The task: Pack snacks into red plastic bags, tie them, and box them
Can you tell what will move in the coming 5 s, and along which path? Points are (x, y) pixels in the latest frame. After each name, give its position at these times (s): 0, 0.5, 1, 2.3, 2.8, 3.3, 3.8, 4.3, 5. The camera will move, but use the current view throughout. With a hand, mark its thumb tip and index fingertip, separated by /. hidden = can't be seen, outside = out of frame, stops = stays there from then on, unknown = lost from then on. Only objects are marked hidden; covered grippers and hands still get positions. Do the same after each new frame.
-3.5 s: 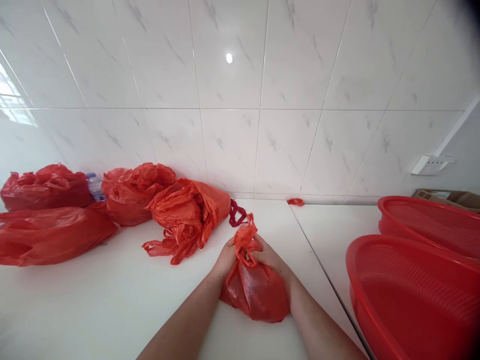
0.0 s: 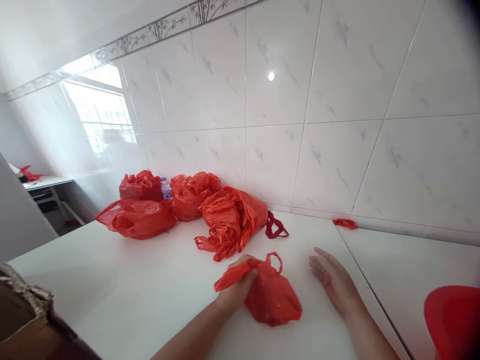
red plastic bag: (269, 294) (145, 254) hidden hidden hidden hidden hidden hidden hidden
red plastic bag: hidden hidden (204, 184) (214, 184) (293, 256) (294, 258) (282, 243) (271, 249) (270, 251)
left hand: (255, 268)/(258, 269) (140, 240)/(116, 232) (216, 203)/(218, 197) (222, 172)/(225, 171) (275, 277)/(277, 277) (270, 268)/(265, 252) (257, 241)/(258, 238) (251, 250)/(252, 242) (230, 237)/(217, 226)
right hand: (319, 255)/(316, 249) (311, 259)/(308, 253) (309, 260)/(306, 255) (310, 260)/(305, 254) (322, 254)/(305, 247) (314, 260)/(311, 253) (327, 253)/(327, 249) (294, 267)/(302, 242) (318, 253)/(307, 253)

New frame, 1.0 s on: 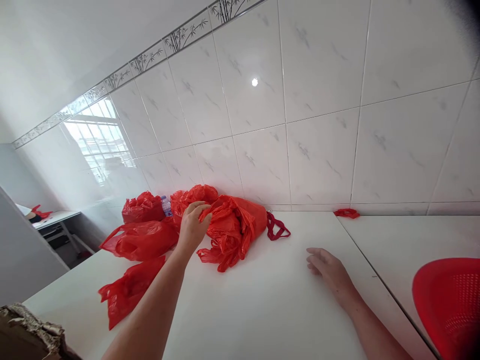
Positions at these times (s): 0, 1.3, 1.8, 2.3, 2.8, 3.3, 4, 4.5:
red plastic bag: (197, 197) (206, 196) (292, 256) (294, 258) (280, 244) (270, 252) (269, 254) (281, 247)
left hand: (210, 214)/(212, 207) (212, 183)/(215, 181) (278, 279)/(280, 280) (271, 271)/(265, 255) (255, 246)/(257, 242) (251, 255)/(251, 247) (228, 246)/(214, 236) (269, 256)/(250, 247)
right hand: (311, 257)/(308, 252) (312, 257)/(307, 252) (319, 249)/(303, 245) (314, 256)/(311, 249) (327, 247)/(327, 243) (295, 267)/(300, 239) (317, 249)/(309, 250) (320, 255)/(312, 252)

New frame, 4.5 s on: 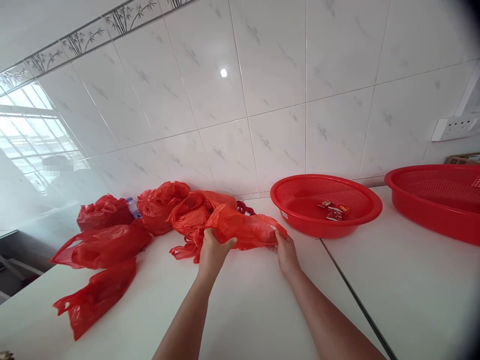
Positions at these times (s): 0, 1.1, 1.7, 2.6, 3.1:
red plastic bag: (245, 229) (255, 254) (261, 252) stops
left hand: (234, 238)/(218, 234) (216, 270)/(221, 261) (219, 250)/(220, 249) (241, 238)/(251, 232) (258, 274)/(263, 274)
right hand: (275, 230)/(270, 229) (291, 232)/(293, 233) (298, 228)/(290, 228) (266, 261)/(266, 261) (268, 265)/(270, 241)

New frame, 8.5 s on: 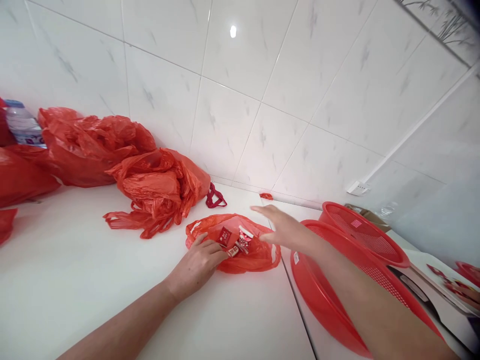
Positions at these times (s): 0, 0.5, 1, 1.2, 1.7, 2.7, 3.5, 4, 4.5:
red plastic bag: (236, 245) (237, 245) (238, 244) (237, 244) (231, 245) (243, 243) (238, 230) (244, 224) (231, 246)
left hand: (217, 256)/(227, 262) (216, 257)/(226, 265) (219, 252)/(224, 247) (206, 238)/(211, 232) (204, 236)/(205, 223) (203, 165)/(200, 157) (206, 213)/(203, 200) (219, 202)/(219, 199) (220, 220)/(224, 222)

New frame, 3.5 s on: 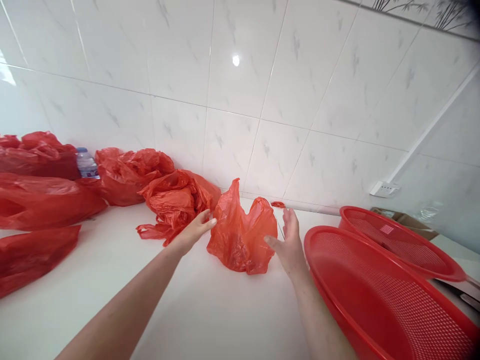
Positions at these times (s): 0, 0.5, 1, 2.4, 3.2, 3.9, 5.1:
red plastic bag: (242, 236) (246, 230) (239, 253) (248, 265) (246, 245) (246, 254) hidden
left hand: (215, 222)/(213, 211) (224, 211)/(225, 209) (227, 228)/(232, 230) (241, 247)/(242, 251) (217, 229)/(219, 232) (244, 261)/(243, 231) unknown
right hand: (264, 235)/(289, 208) (284, 215)/(277, 214) (249, 233)/(242, 229) (255, 246)/(250, 248) (275, 235)/(278, 231) (255, 241)/(259, 246) (252, 244)/(255, 249)

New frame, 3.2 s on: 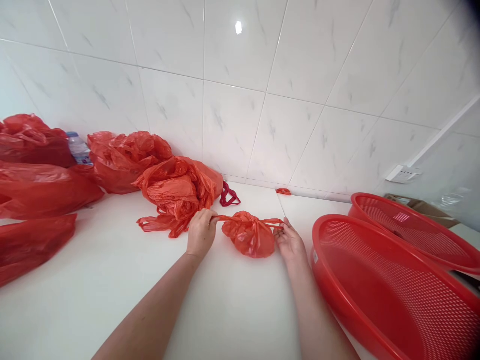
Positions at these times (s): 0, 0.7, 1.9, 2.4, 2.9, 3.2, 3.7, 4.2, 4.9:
left hand: (218, 219)/(220, 221) (247, 251)/(246, 220) unknown
right hand: (280, 224)/(284, 220) (260, 230)/(263, 235) (256, 233)/(259, 238) (255, 235)/(257, 241) (255, 233)/(257, 243) (255, 234)/(255, 242) (212, 230)/(209, 218) (198, 203)/(199, 191) (205, 205)/(203, 199)

